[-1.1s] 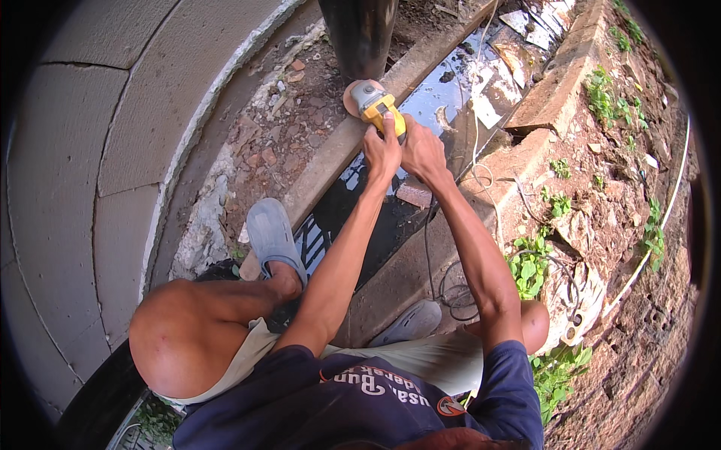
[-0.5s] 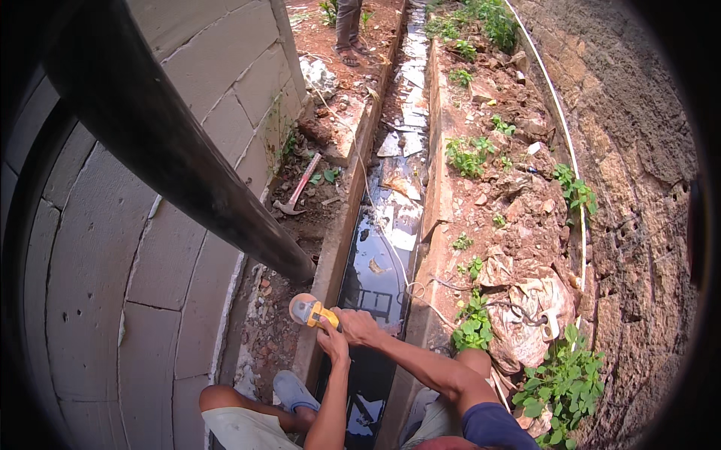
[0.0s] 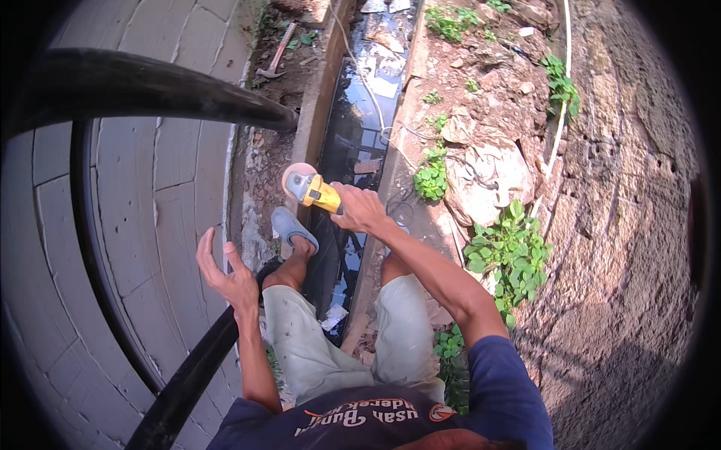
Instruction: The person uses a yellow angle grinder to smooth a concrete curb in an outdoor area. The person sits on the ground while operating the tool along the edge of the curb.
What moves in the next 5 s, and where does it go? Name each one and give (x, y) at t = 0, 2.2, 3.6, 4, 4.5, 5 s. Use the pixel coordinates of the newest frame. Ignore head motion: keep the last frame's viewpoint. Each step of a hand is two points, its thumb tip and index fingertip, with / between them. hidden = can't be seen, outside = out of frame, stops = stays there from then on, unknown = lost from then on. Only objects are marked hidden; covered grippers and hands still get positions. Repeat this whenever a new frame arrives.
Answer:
yellow angle grinder: (317, 192) (323, 159) (324, 142) stops
left hand: (226, 243)/(210, 230) (168, 249)/(165, 270) (331, 133)/(331, 131) (324, 133)/(324, 131) (325, 139)/(326, 133) (328, 134)/(329, 133)
right hand: (334, 217)/(337, 186) (348, 169)/(323, 150) (336, 134)/(330, 129) (330, 135)/(325, 129) (333, 141)/(325, 130) (336, 139)/(327, 131)

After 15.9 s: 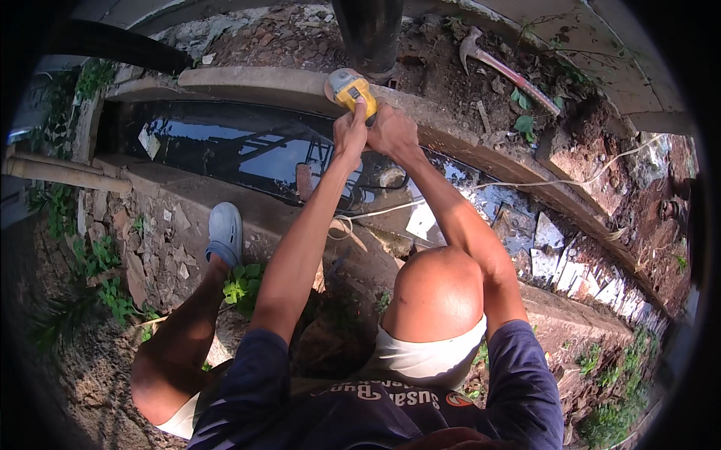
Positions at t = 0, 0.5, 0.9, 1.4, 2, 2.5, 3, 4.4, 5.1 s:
yellow angle grinder: (354, 94) (355, 96) (356, 96) (360, 99) (364, 101) (365, 101) (367, 102) (364, 101) (360, 96)
left hand: (358, 98)/(373, 116) (361, 101)/(372, 114) (362, 102)/(373, 116) (365, 105)/(381, 123) (370, 109)/(381, 120) (371, 109)/(381, 120) (372, 108)/(386, 127) (371, 106)/(384, 127) (365, 102)/(376, 115)
right hand: (360, 122)/(378, 112) (361, 125)/(379, 113) (363, 127)/(382, 113) (367, 128)/(386, 117) (372, 131)/(390, 119) (373, 131)/(391, 120) (373, 132)/(392, 119) (372, 131)/(390, 119) (367, 127)/(386, 115)

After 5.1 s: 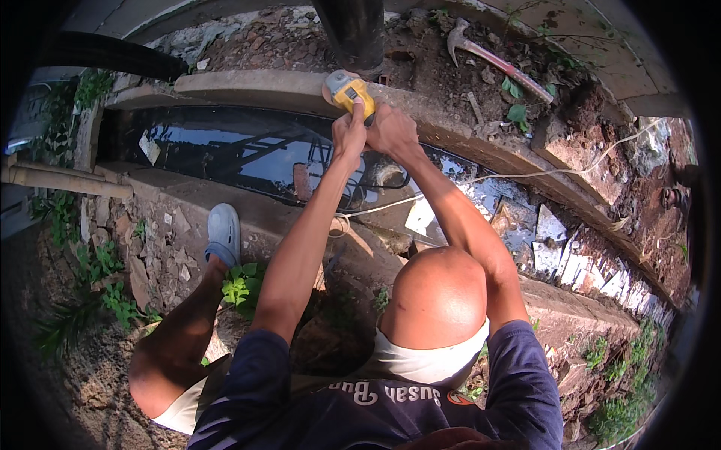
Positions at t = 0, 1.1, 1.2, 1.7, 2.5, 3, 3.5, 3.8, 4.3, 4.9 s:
yellow angle grinder: (351, 94) (363, 99) (363, 100) (369, 100) (373, 101) (364, 100) stops
left hand: (357, 100)/(369, 112) (369, 105)/(384, 125) (369, 106)/(384, 126) (374, 107)/(385, 123) (379, 107)/(391, 127) (370, 107)/(385, 123) (372, 107)/(384, 123) stops
right hand: (359, 124)/(378, 112) (372, 130)/(389, 117) (372, 130)/(390, 117) (377, 131)/(395, 118) (380, 131)/(400, 121) (373, 130)/(390, 120) stops

